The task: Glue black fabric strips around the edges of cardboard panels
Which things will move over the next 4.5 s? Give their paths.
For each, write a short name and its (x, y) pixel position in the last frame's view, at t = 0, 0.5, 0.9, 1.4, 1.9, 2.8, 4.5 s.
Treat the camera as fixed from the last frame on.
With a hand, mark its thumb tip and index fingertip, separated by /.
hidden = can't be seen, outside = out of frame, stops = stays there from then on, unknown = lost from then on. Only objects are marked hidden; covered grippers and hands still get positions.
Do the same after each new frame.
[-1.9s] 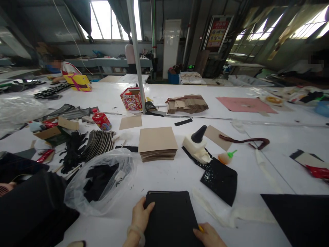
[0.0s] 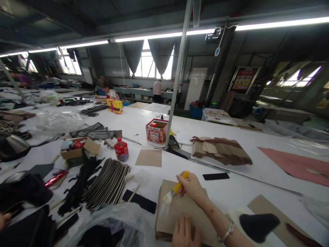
yellow-handled glue brush: (177, 187) (214, 183) (224, 245) hidden hidden outside hidden
tan cardboard panel: (182, 209) (182, 209) (182, 209) (189, 212) (198, 199) (181, 223) hidden
right hand: (176, 175)/(178, 180) (211, 175)/(213, 181) outside unknown

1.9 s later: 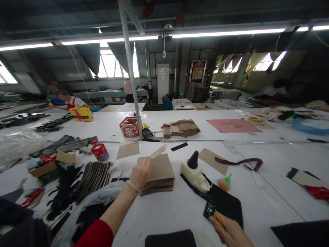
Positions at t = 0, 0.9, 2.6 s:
yellow-handled glue brush: hidden (176, 164) outside
tan cardboard panel: (154, 155) (149, 174) outside
left hand: (149, 166)/(152, 161) (150, 188)/(153, 183) unknown

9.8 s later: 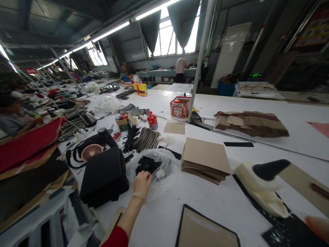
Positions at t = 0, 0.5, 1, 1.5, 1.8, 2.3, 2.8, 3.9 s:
yellow-handled glue brush: hidden hidden outside outside outside (245, 246) (243, 246) (243, 243)
black fabric strip: hidden hidden (154, 181) outside (216, 239) (208, 225) stops
left hand: (151, 175)/(150, 178) (152, 164)/(152, 163) (155, 187)/(158, 183) (196, 231)/(191, 239) (196, 222)/(189, 229) (188, 209)/(186, 215) (188, 208)/(185, 216) (189, 208)/(184, 213)

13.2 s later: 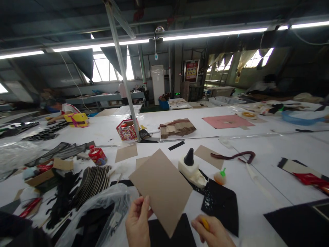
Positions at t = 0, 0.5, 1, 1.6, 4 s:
yellow-handled glue brush: (205, 224) outside outside (199, 243) (197, 241)
tan cardboard panel: (162, 189) outside outside outside outside
right hand: (192, 219)/(199, 236) outside outside (196, 244)/outside (198, 246)/outside

